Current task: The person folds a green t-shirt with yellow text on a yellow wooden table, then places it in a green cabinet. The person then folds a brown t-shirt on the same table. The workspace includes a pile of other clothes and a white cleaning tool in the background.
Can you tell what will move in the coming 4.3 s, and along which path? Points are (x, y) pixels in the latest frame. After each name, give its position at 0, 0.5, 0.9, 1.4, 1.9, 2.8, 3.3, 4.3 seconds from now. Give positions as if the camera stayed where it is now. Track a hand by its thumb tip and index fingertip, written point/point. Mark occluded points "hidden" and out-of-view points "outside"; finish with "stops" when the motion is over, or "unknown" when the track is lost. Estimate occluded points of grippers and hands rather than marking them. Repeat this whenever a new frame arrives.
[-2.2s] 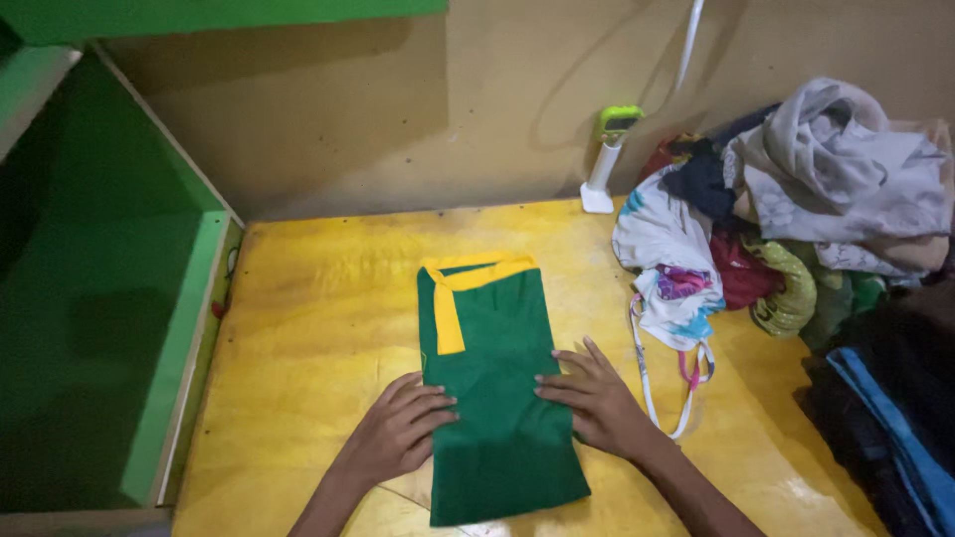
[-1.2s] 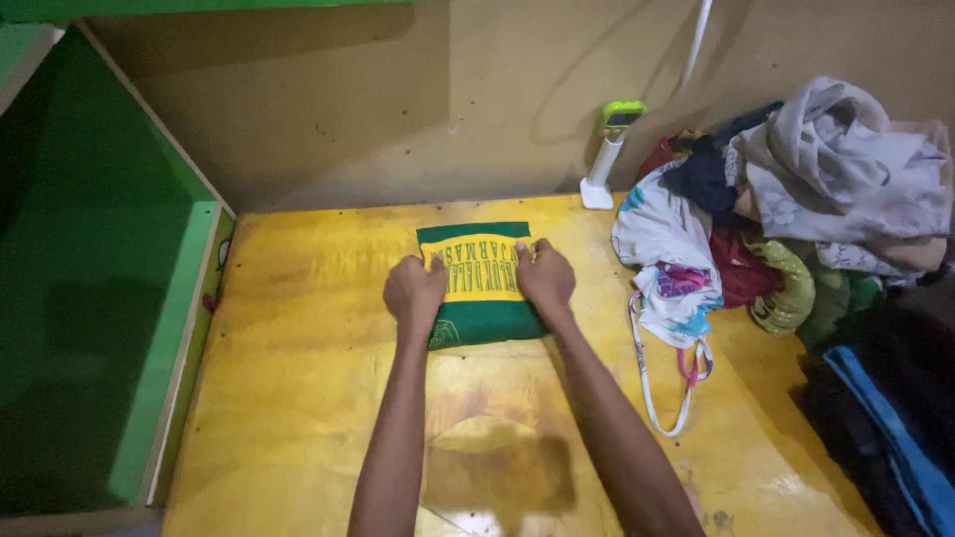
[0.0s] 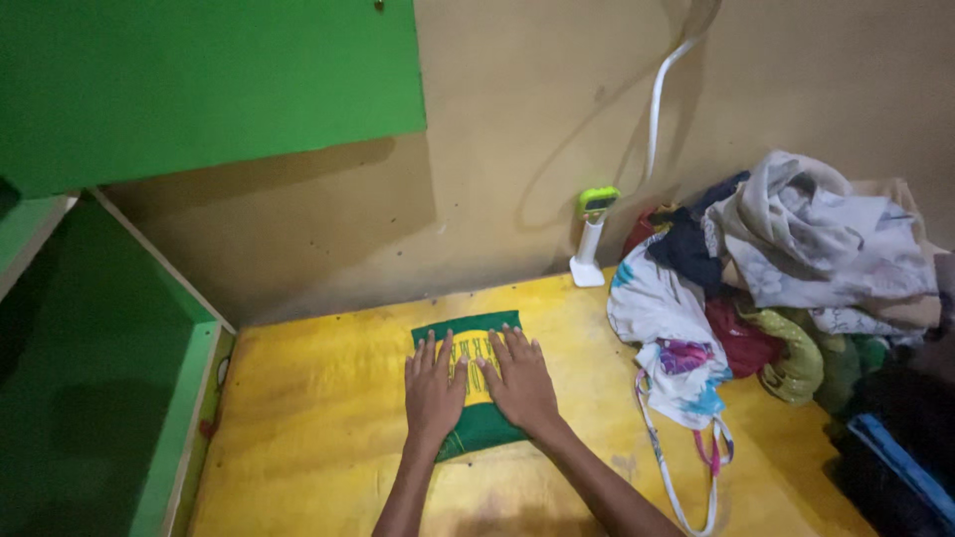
green t-shirt with yellow print: (475, 380) (476, 400) (453, 394) (177, 348) outside outside outside hidden
left hand: (464, 361)/(447, 333) (469, 390)/(412, 382) (432, 401)/(410, 382) (167, 396)/(87, 392) outside (8, 324)/(19, 332) (30, 318)/(30, 326) (607, 350)/(605, 317)
right hand: (481, 363)/(494, 333) (497, 376)/(525, 356) (483, 375)/(483, 359) (236, 311)/(230, 269) outside outside outside (630, 376)/(628, 319)

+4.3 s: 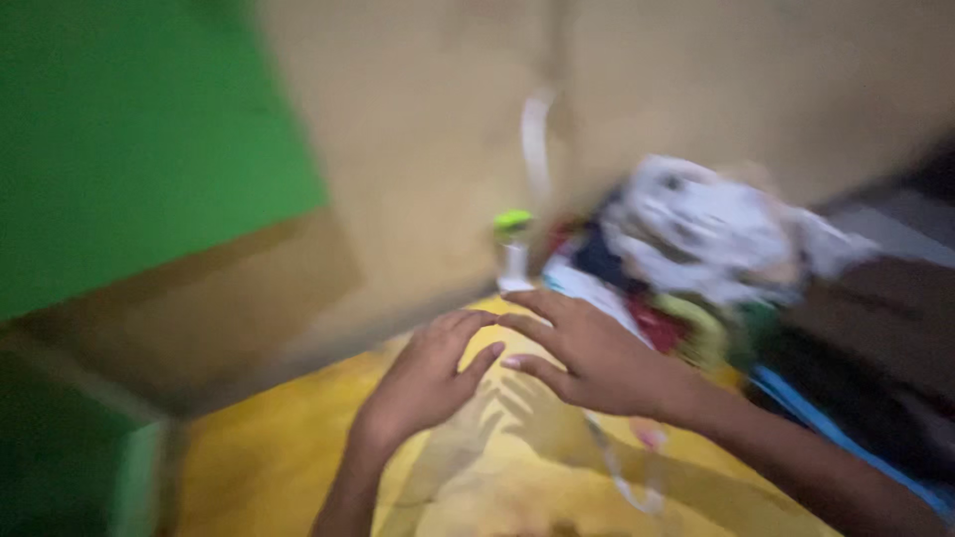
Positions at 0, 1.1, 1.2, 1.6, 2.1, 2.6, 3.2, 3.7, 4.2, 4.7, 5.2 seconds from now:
brown shorts: (883, 321) (954, 304) outside (824, 236) (403, 400) (308, 401) (435, 477) (455, 465) (341, 300) (443, 443) (452, 461)
left hand: (497, 354)/(492, 326) (850, 300)/(816, 289) (868, 269)/(841, 265) (648, 193)/(635, 188) (233, 431)/(225, 432) (157, 500)/(153, 517) (337, 443)/(319, 445) (368, 434)/(356, 402) (255, 329)/(222, 321) outside (331, 401)/(305, 417)
right hand: (517, 371)/(504, 322) outside outside (761, 375)/(788, 289) (523, 313)/(509, 301) (483, 269)/(456, 256) (480, 366)/(480, 338) (519, 366)/(518, 353) (540, 252)/(517, 227) (578, 434)/(557, 436) (457, 357)/(459, 338)

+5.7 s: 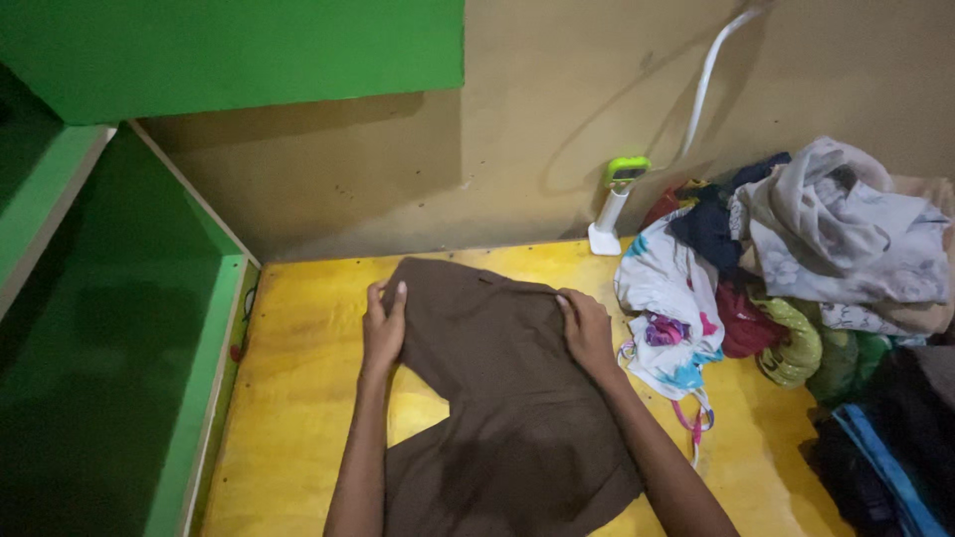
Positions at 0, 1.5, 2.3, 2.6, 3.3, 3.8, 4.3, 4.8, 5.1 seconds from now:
brown shorts: (504, 400) (508, 421) (507, 431) (495, 423) (500, 432) (490, 440) (492, 437) (495, 426) (496, 423)
left hand: (403, 288)/(393, 287) (392, 340)/(395, 333) (464, 340)/(440, 312) (448, 330)/(427, 294) (438, 345)/(418, 313) (465, 316)/(454, 291) (440, 334)/(416, 308) (385, 359)/(366, 374) (398, 342)/(386, 340)
right hand: (559, 300)/(562, 293) (575, 297)/(579, 296) (554, 325)/(563, 304) (530, 352)/(537, 314) (529, 368)/(538, 324) (499, 331)/(502, 303) (487, 337)/(489, 305) (448, 390)/(452, 363) (451, 401)/(440, 376)

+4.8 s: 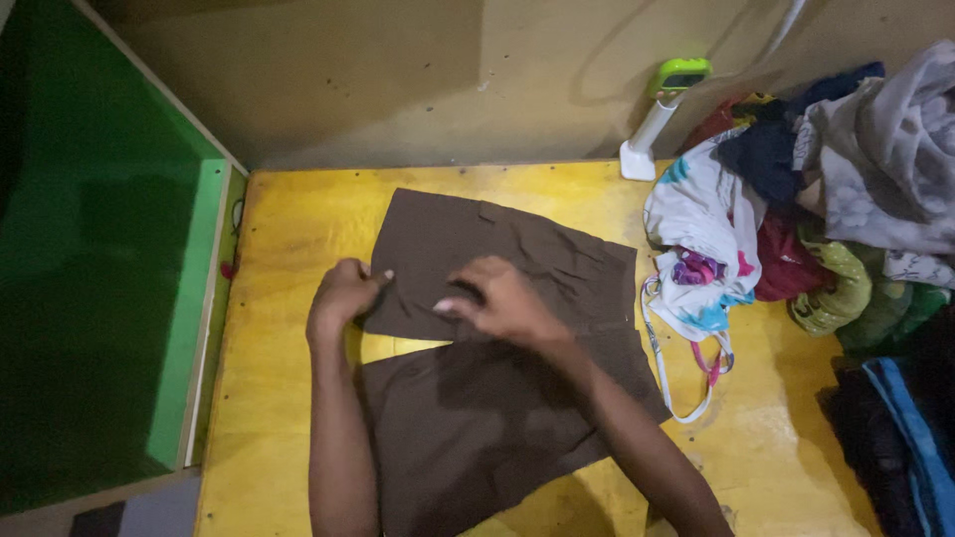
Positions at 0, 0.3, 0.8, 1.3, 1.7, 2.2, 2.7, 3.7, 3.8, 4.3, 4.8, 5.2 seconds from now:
left hand: (389, 270)/(368, 284) (402, 253)/(390, 250) (398, 317)/(384, 271) (374, 328)/(367, 294) (485, 242)/(470, 215) (460, 258)/(435, 219) (457, 255)/(435, 212) (466, 237)/(435, 207) (457, 235)/(430, 208) (399, 218)/(377, 225) (357, 265)/(356, 268) (354, 292)/(353, 253)
right hand: (453, 307)/(459, 280) (456, 318)/(446, 292) (493, 272)/(509, 246) (524, 239)/(539, 205) (485, 348)/(471, 311) (502, 386)/(490, 330) (585, 254)/(616, 235) (586, 255)/(611, 231) (581, 260)/(602, 235) (617, 231)/(610, 232) (629, 226)/(629, 226) (631, 226)/(632, 225)

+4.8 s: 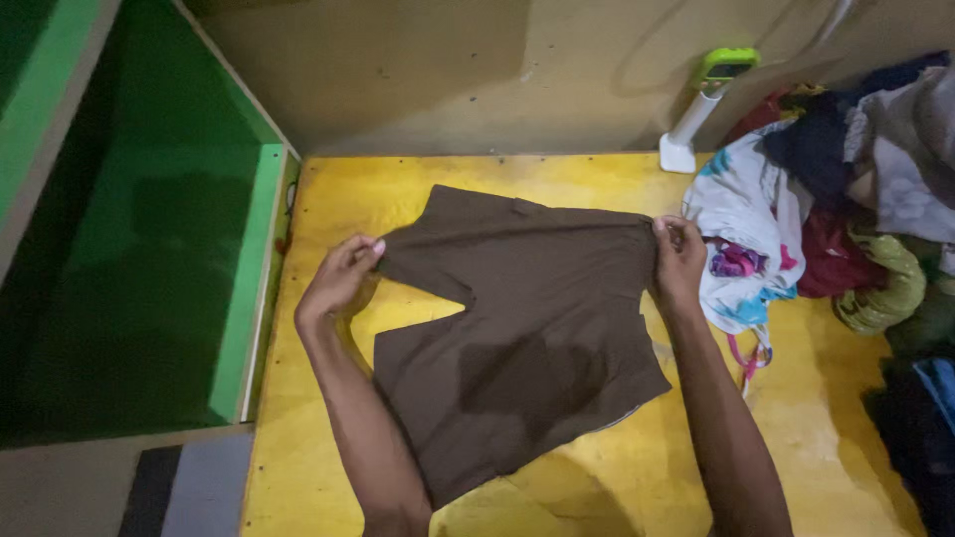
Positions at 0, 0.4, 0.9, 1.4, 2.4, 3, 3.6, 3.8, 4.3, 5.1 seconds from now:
brown shorts: (519, 321) (521, 323) (518, 323) (513, 325) (508, 333) (506, 345) (509, 340) (510, 338) (494, 345) (511, 346)
left hand: (391, 252)/(390, 256) (387, 278)/(387, 241) (409, 279)/(395, 239) (402, 269)/(376, 227) (518, 239)/(494, 204) (489, 263)/(455, 224) (525, 261)/(517, 227) (526, 261)/(518, 227) (493, 259)/(470, 223) (538, 223)/(534, 199)
right hand: (658, 222)/(658, 223) (660, 223)/(661, 221) (635, 228)/(654, 222) (511, 322)/(509, 313) (551, 283)/(570, 239) (543, 284)/(560, 248) (547, 248)/(569, 218) (543, 253)/(559, 222) (557, 251)/(567, 219) (611, 237)/(623, 222)

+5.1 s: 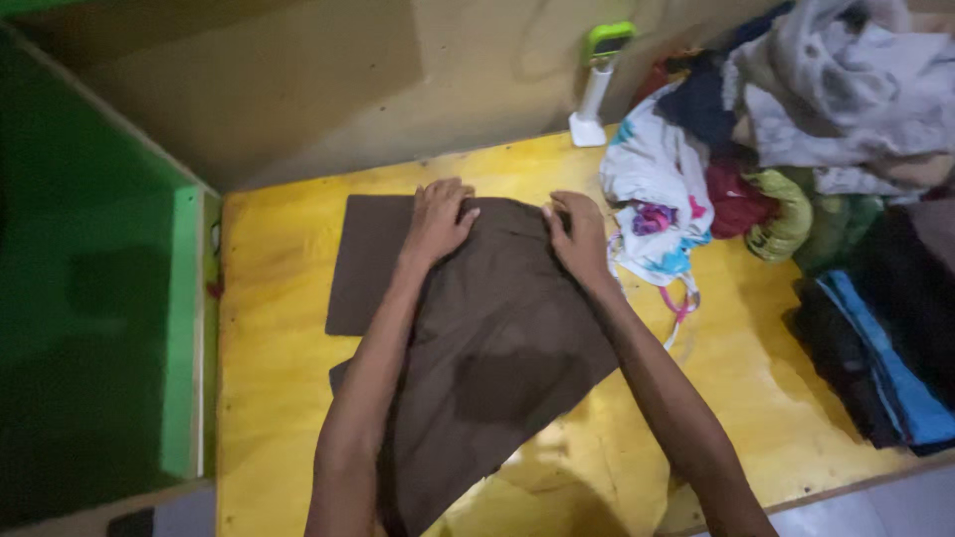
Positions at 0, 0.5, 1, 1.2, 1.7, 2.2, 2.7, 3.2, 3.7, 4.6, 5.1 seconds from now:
brown shorts: (470, 336) (476, 331) (477, 321) (483, 321) (483, 329) (468, 320) (475, 322) (476, 324) (482, 317) (476, 321) (466, 303)
left hand: (475, 212)/(468, 190) (483, 201)/(471, 193) (588, 218)/(577, 208) (578, 210)/(568, 210) (574, 210)/(558, 186) (457, 237)/(434, 202) (429, 190)/(416, 171) (398, 191)/(389, 189) (490, 238)/(482, 206) (485, 421)/(461, 396) (392, 450)/(392, 434)
right hand: (544, 214)/(554, 198) (573, 218)/(581, 218) (589, 310)/(614, 302) (595, 306)/(614, 310) (594, 309)/(608, 311) (484, 242)/(495, 207) (507, 249)/(522, 206) (523, 231)/(536, 199) (494, 253)/(499, 213) (589, 371)/(568, 320) (608, 338)/(595, 329)

